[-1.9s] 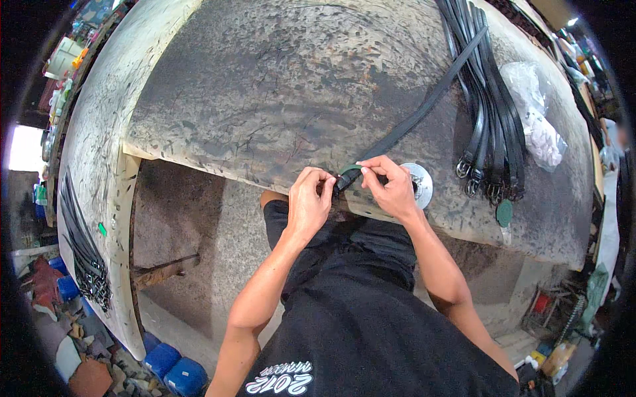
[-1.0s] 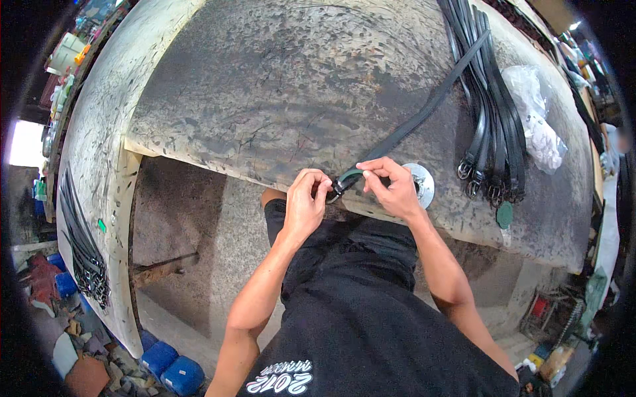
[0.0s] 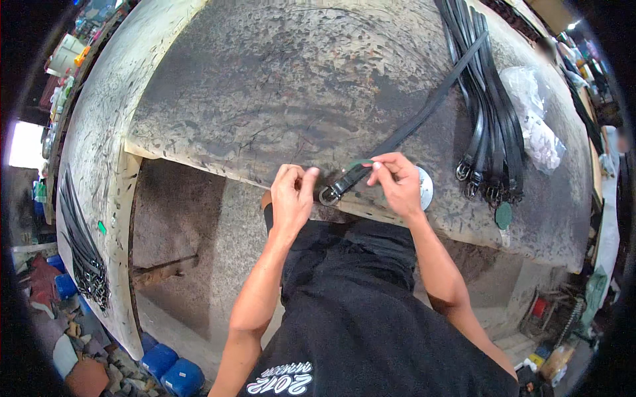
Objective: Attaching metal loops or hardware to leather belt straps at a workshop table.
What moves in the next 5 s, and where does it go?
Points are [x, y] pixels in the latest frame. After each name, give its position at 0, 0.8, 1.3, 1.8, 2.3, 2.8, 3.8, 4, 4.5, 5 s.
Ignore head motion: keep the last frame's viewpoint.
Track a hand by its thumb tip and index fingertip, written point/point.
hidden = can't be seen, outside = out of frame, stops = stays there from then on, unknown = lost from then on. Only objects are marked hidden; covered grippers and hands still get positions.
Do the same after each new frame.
black leather belt with buckle: [423, 113] [411, 94] [363, 114] [316, 81] [338, 75] [329, 57] stops
black leather belt with buckle: hidden hidden hidden hidden hidden hidden hidden [473, 88] [414, 74] [400, 77]
curved green incense coil piece: [369, 163] [400, 195] [447, 186] [447, 169] [450, 180] [485, 218] [500, 239] [501, 234] [451, 192] [405, 188]
left hand: [319, 176]/[312, 178] [304, 157]/[305, 159] [274, 289]/[270, 287] [232, 173]/[232, 175] [251, 243]/[253, 244] [405, 118]/[403, 111] [496, 150]/[487, 140] [489, 152]/[488, 135] [372, 126]/[366, 117] [329, 187]/[318, 160]
right hand: [376, 167]/[372, 162] [403, 198]/[405, 199] [452, 186]/[447, 188] [453, 173]/[448, 176] [459, 182]/[453, 185] [487, 221]/[485, 219] [502, 242]/[499, 242] [502, 236]/[499, 236] [457, 199]/[453, 195] [409, 200]/[403, 189]

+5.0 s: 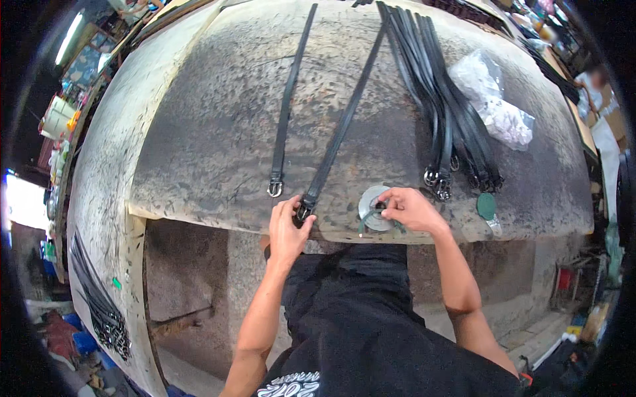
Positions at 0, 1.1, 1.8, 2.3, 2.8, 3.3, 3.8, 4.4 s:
black leather belt with buckle: [350, 109] [345, 126] [344, 126] [344, 126] [345, 123] [344, 124] [346, 129] [344, 129]
curved green incense coil piece: [377, 207] [329, 200] [328, 201] [333, 200] [333, 201] [360, 183] [389, 200] [381, 198]
left hand: [311, 222]/[296, 200] [307, 223]/[306, 222] [308, 225]/[306, 224] [307, 224]/[305, 224] [307, 224]/[305, 224] [308, 213]/[298, 216] [304, 210]/[302, 203] [305, 227]/[304, 222]
right hand: [383, 218]/[376, 209] [335, 199]/[334, 197] [333, 201]/[332, 197] [337, 200]/[337, 199] [337, 200]/[337, 198] [369, 185]/[363, 184] [398, 201]/[393, 202] [384, 201]/[383, 203]

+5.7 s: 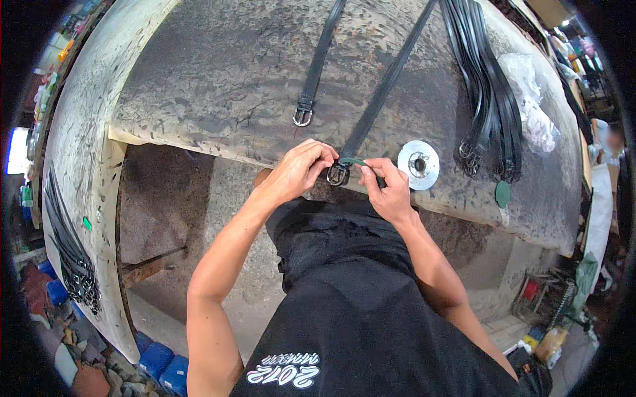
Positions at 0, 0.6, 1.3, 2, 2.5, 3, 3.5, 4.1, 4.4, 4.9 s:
black leather belt with buckle: [388, 79] [387, 79] [387, 79] [390, 78] [391, 80] [391, 79] [394, 74] [398, 96] [404, 90] [404, 91]
curved green incense coil piece: [361, 163] [357, 164] [355, 168] [388, 161] [364, 169] [361, 170] [420, 168] [401, 135] [377, 138] [364, 154]
left hand: [325, 164]/[326, 160] [325, 168]/[325, 163] [328, 169]/[326, 163] [348, 179]/[349, 168] [334, 170]/[332, 166] [335, 169]/[333, 166] [338, 167]/[334, 150] [330, 182]/[338, 165] [343, 168]/[336, 158] [332, 165]/[331, 161]
right hand: [364, 169]/[367, 163] [359, 173]/[362, 166] [357, 174]/[360, 168] [388, 167]/[392, 162] [369, 175]/[372, 170] [366, 178]/[369, 171] [421, 169]/[419, 166] [404, 143]/[402, 140] [379, 146]/[376, 138] [370, 159]/[368, 152]

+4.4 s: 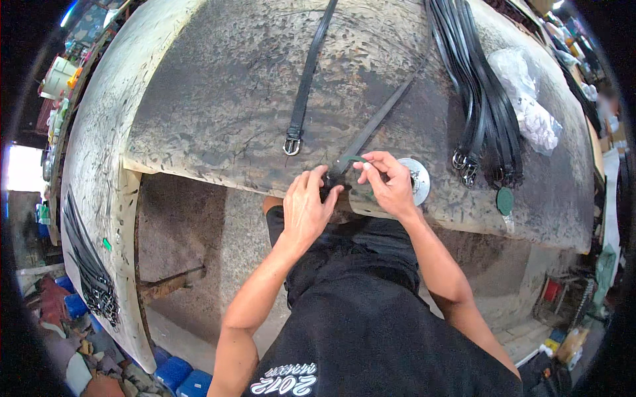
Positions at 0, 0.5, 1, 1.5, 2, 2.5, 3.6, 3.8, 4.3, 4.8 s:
black leather belt with buckle: [384, 109] [384, 111] [385, 109] [383, 106] [384, 106] [384, 106] [385, 104] [384, 104] [376, 113] [362, 103]
curved green incense coil piece: [364, 160] [353, 176] [353, 171] [346, 170] [347, 178] [345, 178] [338, 177] [338, 176] [400, 179] [399, 152]
left hand: [334, 191]/[326, 182] [324, 189]/[322, 186] [321, 190]/[319, 187] [322, 190]/[319, 187] [320, 191]/[316, 188] [318, 190]/[314, 189] [311, 187]/[309, 189] [309, 186]/[307, 187] [317, 184]/[309, 171] [297, 209]/[303, 204]
right hand: [366, 167]/[363, 159] [359, 180]/[357, 174] [356, 175]/[352, 168] [350, 173]/[345, 166] [353, 177]/[350, 174] [352, 179]/[350, 177] [344, 181]/[343, 175] [345, 179]/[343, 173] [404, 177]/[402, 182] [400, 150]/[399, 156]

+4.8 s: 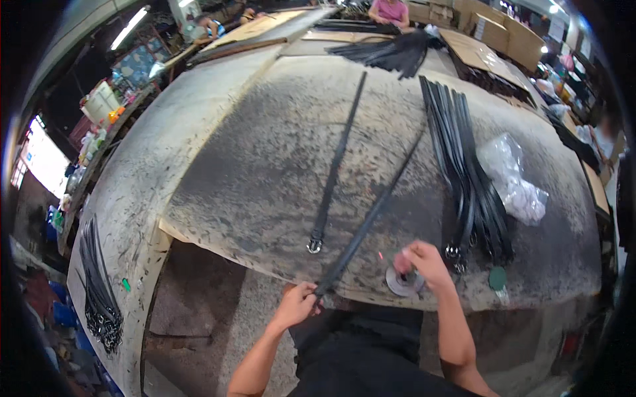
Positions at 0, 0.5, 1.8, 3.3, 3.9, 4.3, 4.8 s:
black leather belt with buckle: [373, 213] [372, 205] [346, 174] stops
curved green incense coil piece: [399, 254] [369, 185] [486, 283] [367, 259] [360, 272] stops
left hand: [314, 298]/[319, 295] [330, 320]/[329, 314] [434, 223]/[435, 223] [342, 285]/[333, 277] [333, 283]/[332, 284] stops
right hand: [401, 253]/[400, 257] [363, 186]/[365, 191] [485, 286]/[481, 286] [372, 266]/[369, 259] [365, 277]/[363, 272] [367, 277]/[365, 271] [370, 277]/[369, 272]

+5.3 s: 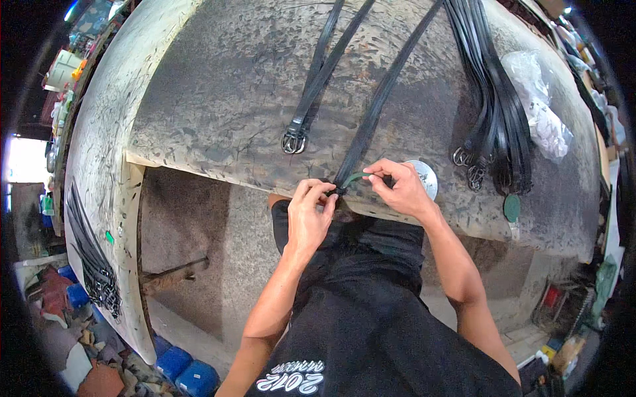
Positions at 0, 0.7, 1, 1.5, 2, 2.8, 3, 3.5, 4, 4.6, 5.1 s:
black leather belt with buckle: [383, 91] [382, 88] [380, 88] [380, 87] [379, 88] [379, 92] [379, 94] [379, 93] [379, 93] [387, 87] [397, 110]
curved green incense coil piece: [363, 175] [355, 177] [353, 183] [349, 188] [350, 187] [366, 193] [362, 194] [359, 196] [365, 195] [417, 193] [398, 155]
left hand: [333, 197]/[330, 187] [322, 195]/[320, 191] [322, 196]/[320, 192] [324, 198]/[322, 195] [322, 196]/[319, 194] [329, 193]/[329, 191] [329, 195]/[328, 193] [330, 193]/[328, 191] [310, 182]/[309, 183] [332, 191]/[327, 177] [330, 197]/[330, 185]
right hand: [372, 178]/[369, 173] [363, 187]/[361, 177] [361, 192]/[360, 183] [358, 197]/[356, 189] [360, 196]/[358, 189] [372, 201]/[372, 194] [369, 202]/[369, 195] [366, 204]/[364, 196] [371, 205]/[370, 197] [420, 191]/[419, 184] [404, 161]/[400, 156]

